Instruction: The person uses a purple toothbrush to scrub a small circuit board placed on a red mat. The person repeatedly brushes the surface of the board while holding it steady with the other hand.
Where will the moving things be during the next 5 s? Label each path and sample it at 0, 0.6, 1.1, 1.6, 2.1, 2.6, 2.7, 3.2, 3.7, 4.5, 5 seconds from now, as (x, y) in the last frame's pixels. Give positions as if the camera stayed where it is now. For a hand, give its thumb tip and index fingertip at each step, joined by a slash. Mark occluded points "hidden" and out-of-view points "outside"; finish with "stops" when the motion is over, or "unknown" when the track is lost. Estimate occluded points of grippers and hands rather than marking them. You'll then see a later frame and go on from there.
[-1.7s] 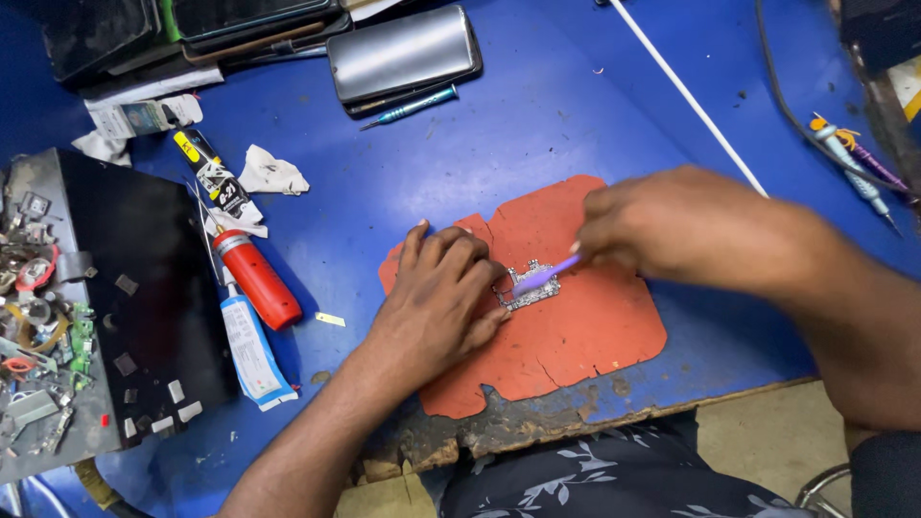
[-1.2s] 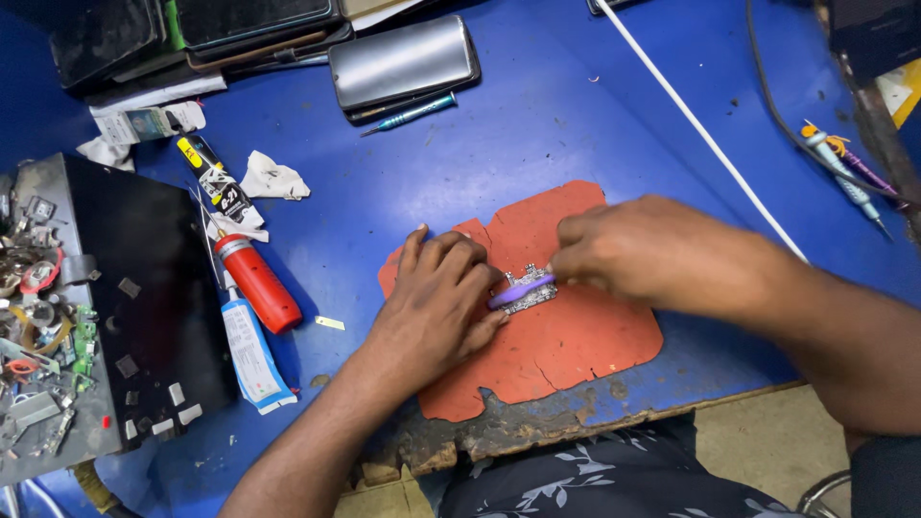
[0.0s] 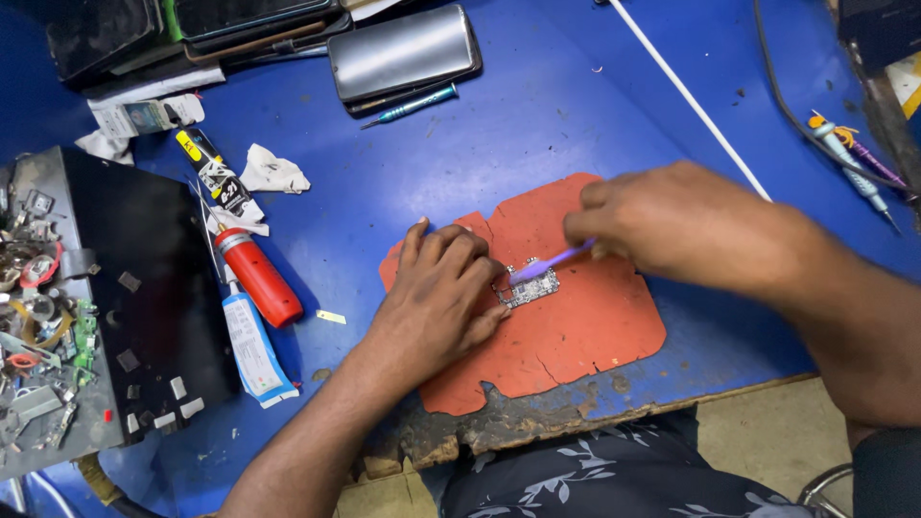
purple toothbrush: (550, 263) (542, 267) (537, 279) (540, 278) (539, 278) (543, 276) (540, 278) (540, 278) (551, 277) (544, 282) (543, 284)

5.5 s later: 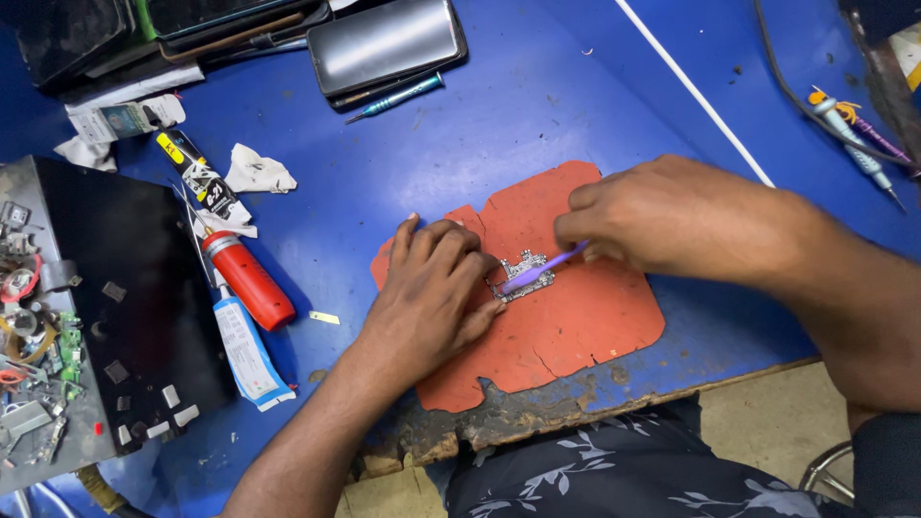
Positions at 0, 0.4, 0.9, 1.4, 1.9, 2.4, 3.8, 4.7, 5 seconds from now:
purple toothbrush: (541, 269) (535, 272) (535, 273) (540, 273) (538, 268) (533, 272) (555, 253) (563, 248) (552, 251)
right hand: (604, 262)/(574, 247) (603, 267)/(585, 251) (600, 259)/(586, 249) (599, 265)/(579, 252) (609, 258)/(578, 251) (601, 264)/(568, 252) (598, 256)/(581, 242) (596, 251)/(583, 239) (604, 247)/(594, 239)

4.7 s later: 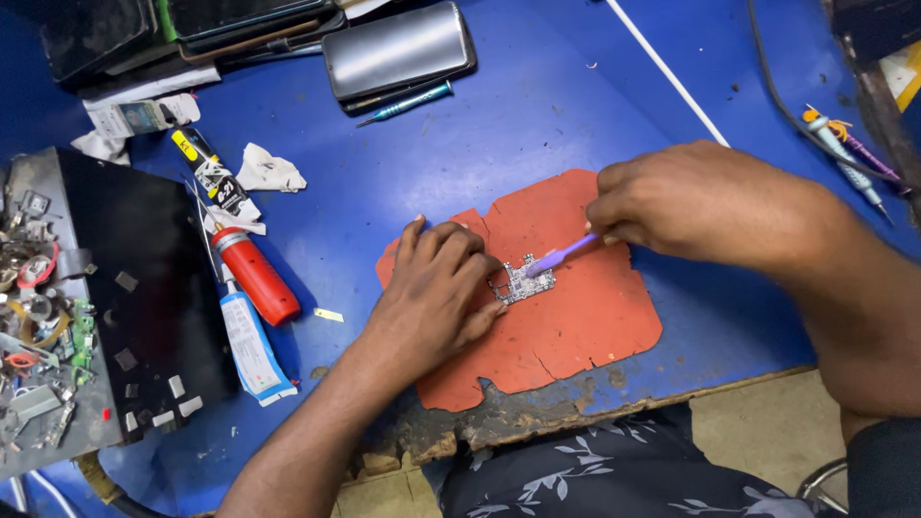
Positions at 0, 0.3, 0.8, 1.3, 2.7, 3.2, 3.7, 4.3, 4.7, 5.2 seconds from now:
purple toothbrush: (564, 253) (554, 255) (520, 274) (539, 270) (566, 226) (548, 268) (554, 233) (558, 246) (551, 241) (538, 281)
left hand: (496, 314)/(492, 267) (494, 314)/(492, 268) (497, 312)/(493, 267) (510, 315)/(503, 246) (505, 297)/(503, 269) (495, 295)/(502, 273) (510, 320)/(510, 249) (496, 324)/(518, 244) (490, 322)/(521, 242) (484, 321)/(522, 242)
right hand: (596, 257)/(583, 245) (603, 253)/(594, 245) (585, 264)/(564, 255) (614, 256)/(577, 247) (593, 216)/(585, 192) (589, 234)/(583, 218) (587, 220)/(582, 208) (588, 223)/(578, 216) (580, 230)/(574, 219) (589, 244)/(577, 232)

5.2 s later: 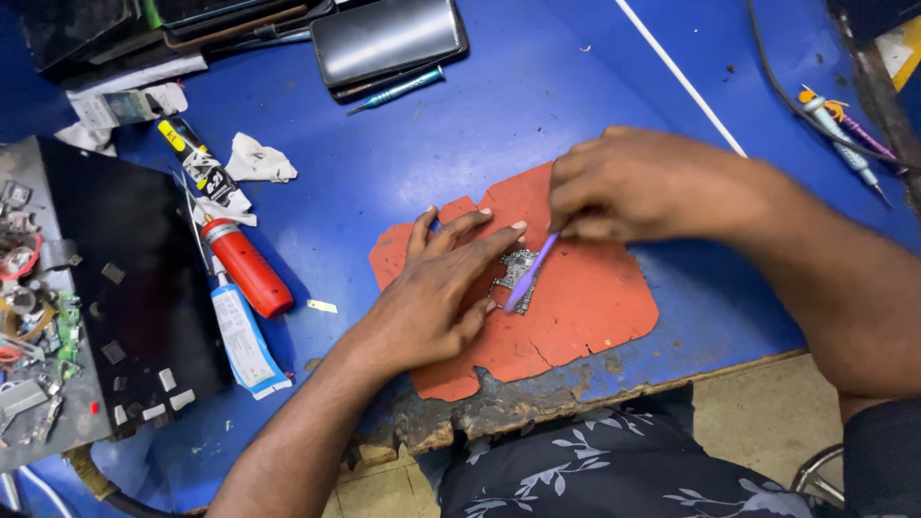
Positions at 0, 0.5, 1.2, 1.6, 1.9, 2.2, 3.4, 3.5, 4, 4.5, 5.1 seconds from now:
purple toothbrush: (534, 268) (542, 234) (532, 253) (528, 267) (526, 269) (528, 264) (549, 240) (535, 277) (541, 232) (528, 255) (517, 263)
right hand: (586, 229)/(573, 218) (585, 218)/(575, 198) (583, 226)/(573, 207) (585, 229)/(575, 215) (589, 227)/(577, 210) (588, 226)/(576, 208) (595, 217)/(581, 200) (596, 233)/(579, 216) (588, 215)/(577, 202) (589, 222)/(574, 209) (588, 225)/(577, 210)

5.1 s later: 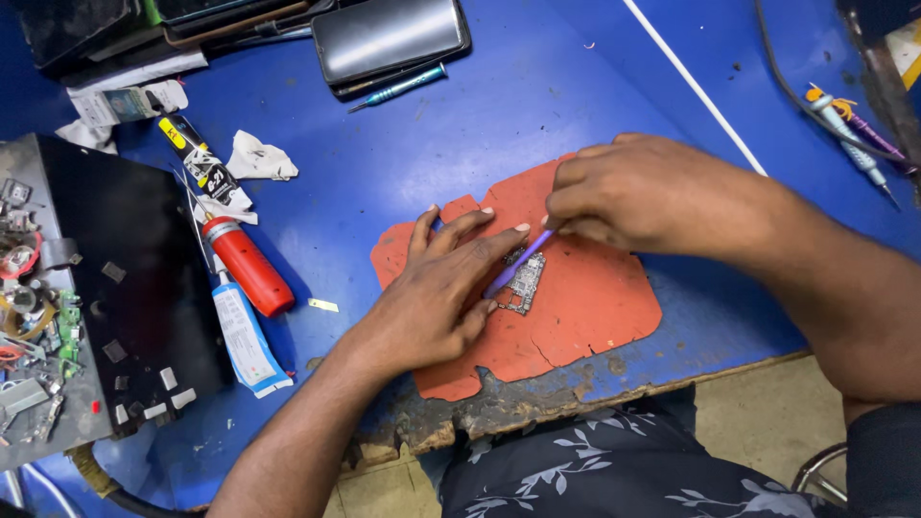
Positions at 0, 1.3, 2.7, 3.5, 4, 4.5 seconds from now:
purple toothbrush: (520, 263) (537, 269) (550, 227) (544, 255) (546, 233) (541, 243)
left hand: (479, 310)/(522, 232) (483, 307)/(523, 234) (483, 317)/(527, 247) outside (504, 316)/(512, 243) (501, 314)/(516, 248)

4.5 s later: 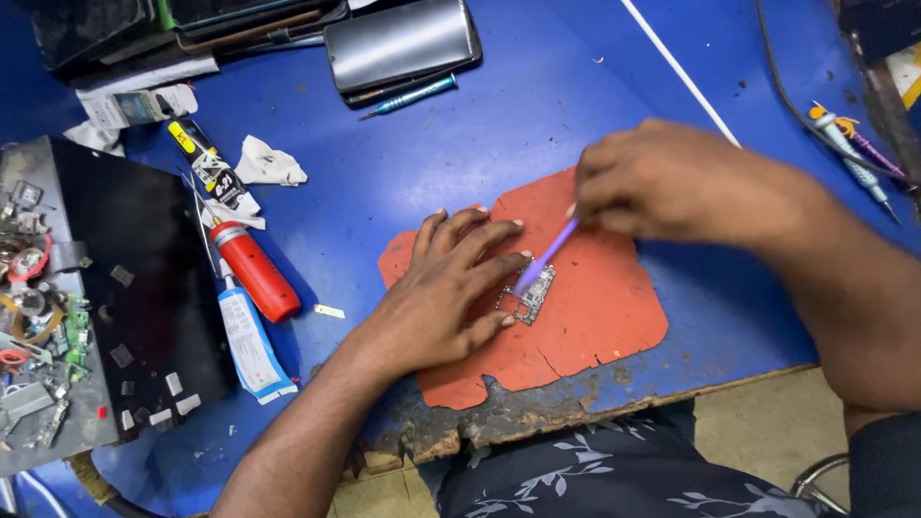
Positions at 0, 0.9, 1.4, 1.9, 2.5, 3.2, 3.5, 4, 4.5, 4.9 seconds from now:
purple toothbrush: (548, 255) (543, 271) (541, 264) (542, 267) (543, 268) (527, 277) (529, 275) (556, 246) (536, 273) (550, 257)

